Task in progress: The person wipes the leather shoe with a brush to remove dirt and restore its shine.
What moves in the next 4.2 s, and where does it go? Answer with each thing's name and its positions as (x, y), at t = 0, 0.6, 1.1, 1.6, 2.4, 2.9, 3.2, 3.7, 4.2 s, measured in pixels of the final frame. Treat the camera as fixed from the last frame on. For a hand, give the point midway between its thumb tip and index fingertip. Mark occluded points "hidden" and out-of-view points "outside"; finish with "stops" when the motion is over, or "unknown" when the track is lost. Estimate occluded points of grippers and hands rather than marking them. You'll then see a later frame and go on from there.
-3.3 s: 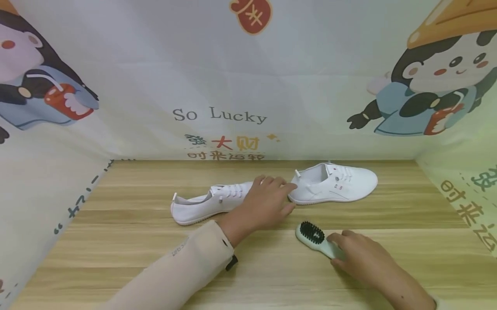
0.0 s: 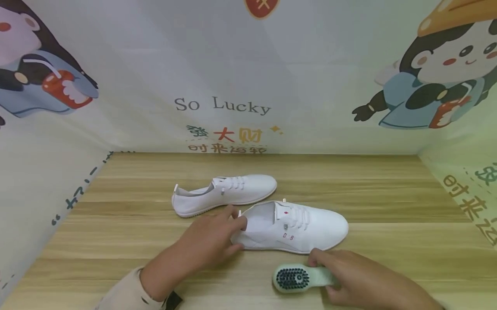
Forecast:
white leather shoe: (290, 227) (281, 231) (281, 230) (282, 231) (280, 230) (276, 232) (276, 237) stops
pale green shoe brush: (306, 277) (293, 270) (294, 269) (295, 266) (292, 261) (293, 259) (293, 259) (299, 238) (291, 238)
left hand: (238, 233) (230, 236) (229, 239) (230, 242) (232, 241) (228, 244) (226, 247) (233, 236) (229, 239)
right hand: (305, 272) (296, 264) (297, 264) (295, 261) (294, 257) (294, 253) (293, 253) (301, 236) (288, 234)

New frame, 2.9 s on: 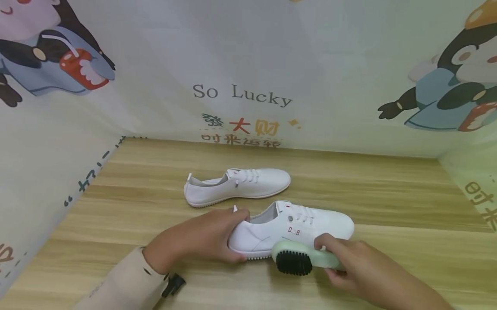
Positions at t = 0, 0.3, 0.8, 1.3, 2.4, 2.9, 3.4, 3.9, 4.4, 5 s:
pale green shoe brush: (308, 257) (308, 257) (315, 237) (308, 237) (280, 235) (272, 233) (288, 236) (274, 233) (277, 234) (298, 238)
left hand: (241, 238) (239, 241) (246, 230) (241, 233) (242, 232) (243, 221) (242, 224) stops
right hand: (309, 252) (308, 251) (317, 235) (304, 232) (276, 230) (267, 229) (282, 231) (268, 229) (272, 230) (292, 233)

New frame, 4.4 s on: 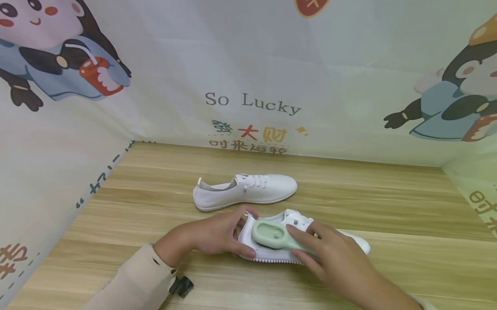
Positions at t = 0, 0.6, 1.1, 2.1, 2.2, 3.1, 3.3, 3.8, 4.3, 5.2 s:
pale green shoe brush: (285, 238) (307, 242) (293, 243) (282, 243) (284, 244) (304, 248) (305, 249) (285, 246) (284, 245) (293, 246)
right hand: (280, 234) (300, 237) (287, 238) (275, 239) (277, 239) (297, 243) (298, 243) (279, 241) (278, 241) (290, 242)

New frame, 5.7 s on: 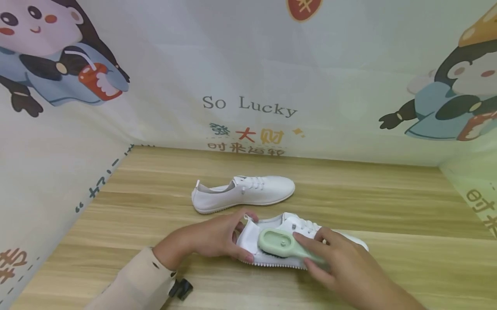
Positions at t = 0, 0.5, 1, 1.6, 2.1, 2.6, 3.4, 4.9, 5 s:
pale green shoe brush: (292, 246) (301, 245) (283, 251) (295, 247) (307, 247) (307, 248) (293, 248) (327, 244) (325, 245)
right hand: (288, 242) (297, 240) (280, 248) (293, 243) (304, 239) (306, 240) (294, 243) (327, 235) (324, 236)

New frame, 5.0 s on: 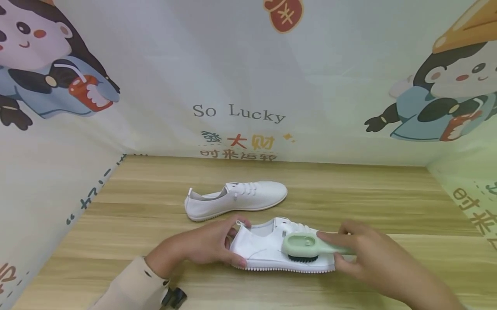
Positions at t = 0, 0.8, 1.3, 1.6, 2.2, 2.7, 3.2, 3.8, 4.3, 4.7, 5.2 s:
pale green shoe brush: (316, 247) (290, 249) (303, 248) (289, 249) (293, 249) (325, 248) (326, 248) (300, 245) (325, 245) (330, 248) (304, 249)
right hand: (315, 238) (290, 242) (303, 240) (290, 242) (287, 242) (315, 239) (316, 237) (294, 238) (315, 236) (320, 240) (299, 242)

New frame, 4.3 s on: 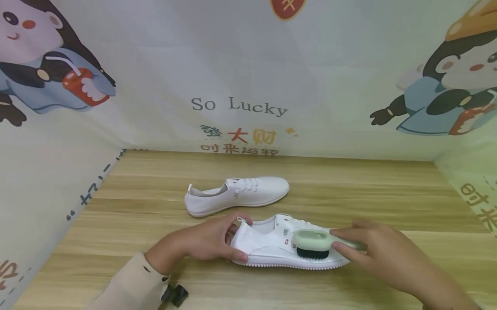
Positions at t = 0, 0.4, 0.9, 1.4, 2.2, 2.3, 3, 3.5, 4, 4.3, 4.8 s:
pale green shoe brush: (327, 243) (333, 246) (306, 247) (329, 249) (319, 248) (314, 248) (307, 246) (321, 248) (321, 248) (311, 247) (328, 248)
right hand: (317, 234) (322, 238) (300, 240) (320, 242) (314, 240) (310, 239) (303, 240) (315, 240) (315, 240) (306, 240) (319, 243)

